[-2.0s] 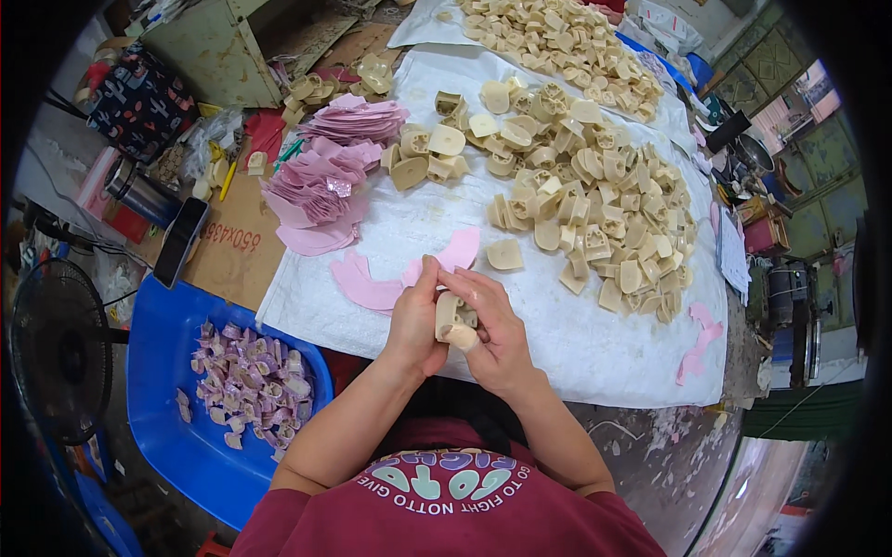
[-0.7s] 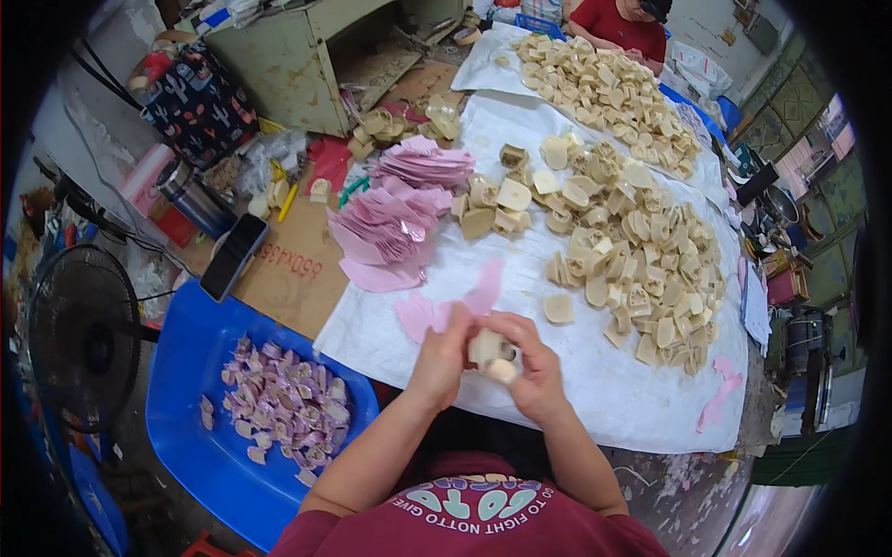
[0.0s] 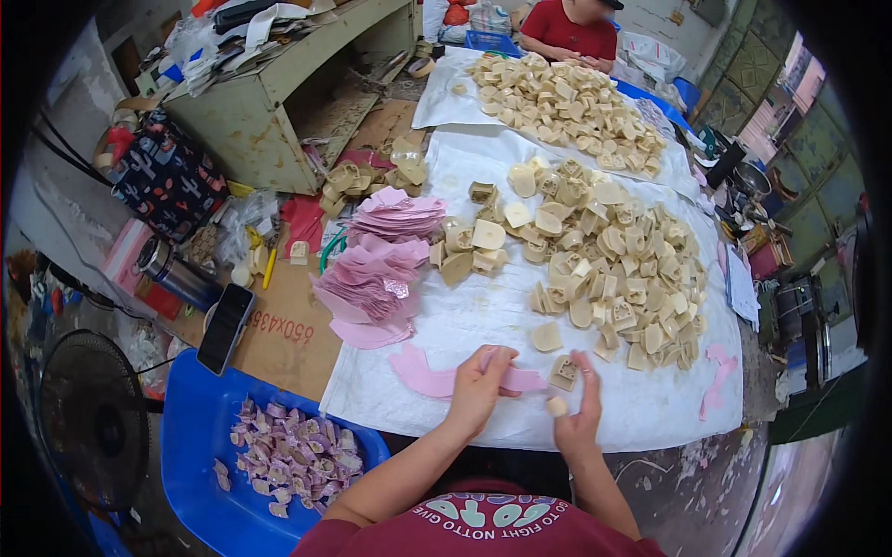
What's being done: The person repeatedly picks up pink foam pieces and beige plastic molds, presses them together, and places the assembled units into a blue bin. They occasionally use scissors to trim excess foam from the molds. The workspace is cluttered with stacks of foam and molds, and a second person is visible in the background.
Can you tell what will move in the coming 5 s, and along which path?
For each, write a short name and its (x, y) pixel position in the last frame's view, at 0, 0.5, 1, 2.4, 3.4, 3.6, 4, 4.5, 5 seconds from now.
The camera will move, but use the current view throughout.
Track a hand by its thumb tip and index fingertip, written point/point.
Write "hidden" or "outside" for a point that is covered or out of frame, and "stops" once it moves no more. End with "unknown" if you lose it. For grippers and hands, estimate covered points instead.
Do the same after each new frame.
scissors with green and yellow handles: (332, 251) (332, 251) (340, 240) (306, 246) (547, 406) (607, 434) (603, 453) (576, 456) (577, 459)
beige plastic mold: (564, 372) (564, 372) (564, 372) (564, 372) (564, 372) (564, 372) (562, 360) (552, 382) (552, 385)
left hand: (505, 352)/(517, 357) (386, 291)/(385, 271) (332, 256)/(320, 249) (289, 249)/(287, 244) (517, 442)/(532, 410) (558, 467)/(584, 447) (575, 364)/(571, 345) (558, 362)/(567, 365) (558, 367)/(567, 369)
right hand: (554, 392)/(582, 355) (542, 383)/(541, 364) (527, 394)/(531, 361) (456, 399)/(441, 370) (541, 432)/(529, 399) (600, 447)/(594, 422) (610, 473)/(585, 443) (562, 483)/(570, 442) (563, 484)/(576, 445)

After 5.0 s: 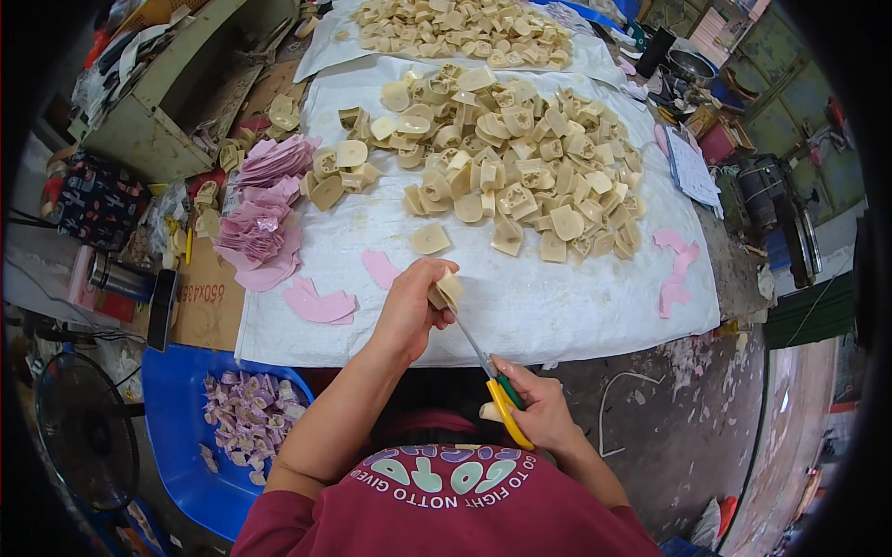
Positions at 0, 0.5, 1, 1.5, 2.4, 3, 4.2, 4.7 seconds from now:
scissors with green and yellow handles: (492, 373) (498, 367) (502, 351) (531, 309) (613, 300) (618, 287) stops
beige plastic mold: (446, 291) (450, 292) (483, 266) (514, 252) (519, 256) hidden hidden hidden
beige plastic mold: (325, 192) (325, 192) (325, 192) (325, 192) (328, 188) (329, 199) (213, 191) (208, 198)
bunch of beige plastic molds: (354, 163) (354, 163) (354, 163) (354, 163) (354, 163) (363, 179) (367, 181) (450, 191)
left hand: (437, 268)/(455, 270) (442, 268)/(459, 271) (468, 248)/(482, 252) (498, 278)/(503, 250) (361, 219)/(356, 187) (337, 202)/(330, 179) (219, 180)/(211, 161) (343, 197)/(340, 159)
right hand: (487, 404)/(493, 356) (491, 397)/(498, 348) (515, 362)/(488, 353) (547, 310)/(516, 311) (611, 280)/(629, 272) (382, 184)/(364, 161) (379, 193)/(369, 149) (465, 210)/(470, 149)

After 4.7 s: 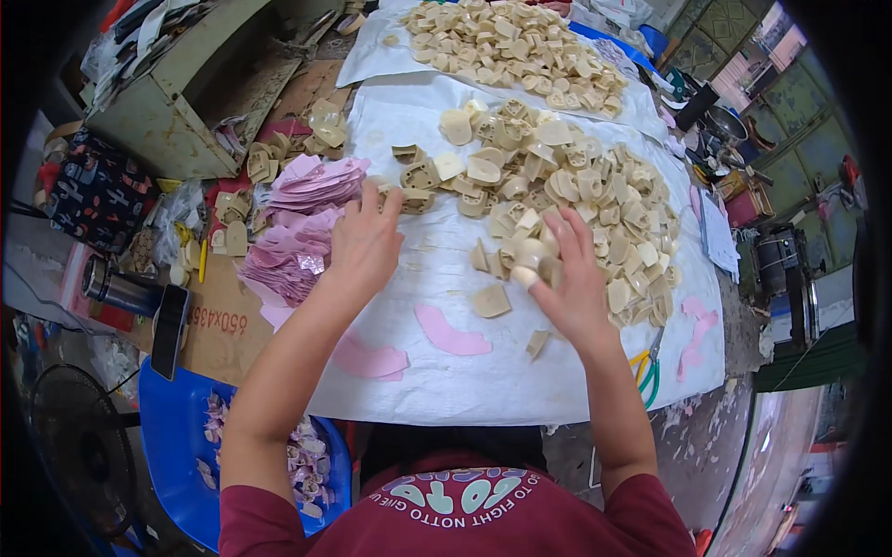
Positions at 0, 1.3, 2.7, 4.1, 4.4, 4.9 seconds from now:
bunch of beige plastic molds: (397, 199) (420, 249) (464, 268) stops
bunch of darker beige molds: (417, 167) (417, 167) (397, 177) (421, 294) (386, 285) (301, 226)
left hand: (397, 235)/(400, 193) (401, 276)/(409, 214) (397, 190)/(387, 174) (384, 254)/(431, 238) (363, 252)/(382, 248) (274, 195)/(289, 182)
right hand: (533, 276)/(551, 216) (432, 285)/(417, 201) (416, 168)/(410, 148) (456, 322)/(436, 268) (413, 333)/(401, 292) (362, 323)/(367, 256)

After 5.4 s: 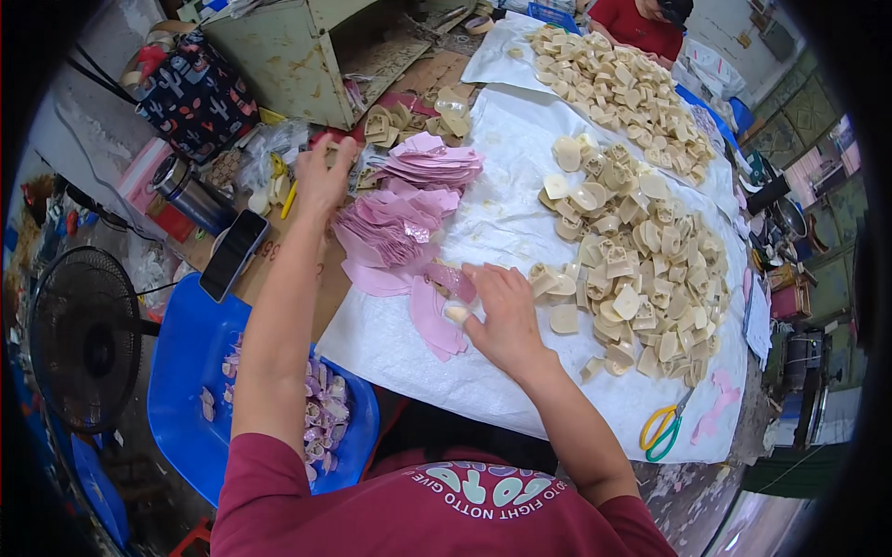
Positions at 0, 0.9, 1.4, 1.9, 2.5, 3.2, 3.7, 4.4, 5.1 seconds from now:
curved pink foam strip: (449, 278) (449, 278) (449, 278) (449, 278) (449, 278) (449, 278) (449, 278) (449, 278) (529, 365)
small stack of pink foam strips: (433, 323) (448, 345) (470, 361) (469, 334) (456, 333) (456, 333) (456, 333) (456, 333) (471, 333)
beige plastic mold: hidden (457, 300) (514, 324) (560, 336) (538, 367) (538, 340) (360, 128) hidden hidden
left hand: (348, 146)/(323, 136) (455, 306)/(427, 284) (465, 338)/(473, 316) (450, 322)/(455, 300) (520, 350)/(538, 333) (525, 316)/(543, 300) (374, 125)/(351, 118) (438, 327)/(450, 302) (475, 363)/(471, 334)
right hand: (467, 307)/(468, 268) (468, 314)/(459, 271) (513, 349)/(506, 296) (546, 364)/(568, 315) (529, 382)/(553, 343) (550, 328)/(535, 313) (668, 311)/(670, 296) (555, 361)/(558, 334) (540, 365)/(538, 352)

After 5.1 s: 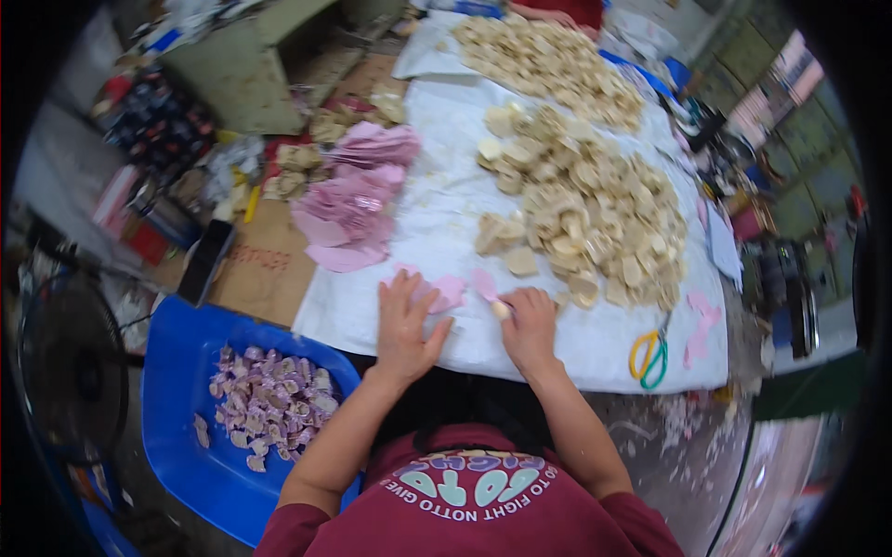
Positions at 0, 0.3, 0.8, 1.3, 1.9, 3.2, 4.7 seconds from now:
curved pink foam strip: (486, 287) (506, 295) (454, 330) (492, 322) (512, 308) (548, 311) hidden
beige plastic mold: (560, 299) (562, 304) (564, 311) (566, 317) (566, 330) (532, 332) (535, 326)
left hand: (446, 322)/(435, 292) (456, 323)/(440, 290) (449, 306)/(461, 297) (468, 306)/(485, 302) (479, 296)/(488, 288) (510, 318)/(520, 311) (525, 318)/(531, 311)
right hand: (510, 315)/(505, 302) (521, 315)/(523, 302) (551, 326)/(537, 299) (576, 325)/(577, 303) (570, 338)/(570, 314) (548, 351)/(555, 330) (532, 341)/(531, 321)

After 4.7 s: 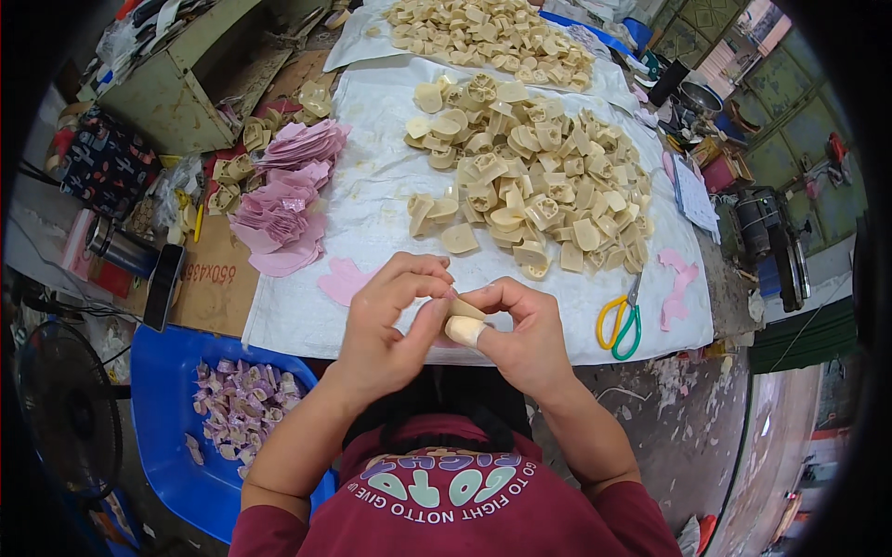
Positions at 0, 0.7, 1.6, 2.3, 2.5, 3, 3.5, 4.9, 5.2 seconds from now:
curved pink foam strip: hidden (482, 325) (477, 345) (430, 326) (430, 340) (466, 338) (438, 332) (451, 311) (457, 311)
beige plastic mold: (461, 312) (463, 351) (454, 326) (447, 333) (450, 335) (457, 340) (447, 336) (442, 319) (455, 320)
left hand: (447, 305)/(453, 297) (443, 367)/(446, 356) (445, 342)/(449, 330) (443, 353)/(451, 354) (441, 354)/(452, 348) (455, 333)/(448, 319) (449, 336)/(445, 326) (429, 281)/(437, 249) (442, 296)/(443, 256)
right hand: (463, 327)/(461, 306) (475, 357)/(511, 267) (471, 351)/(465, 312) (466, 380)/(474, 341) (462, 372)/(473, 339) (477, 338)/(472, 320) (478, 333)/(475, 325) (444, 333)/(436, 283) (453, 343)/(447, 289)

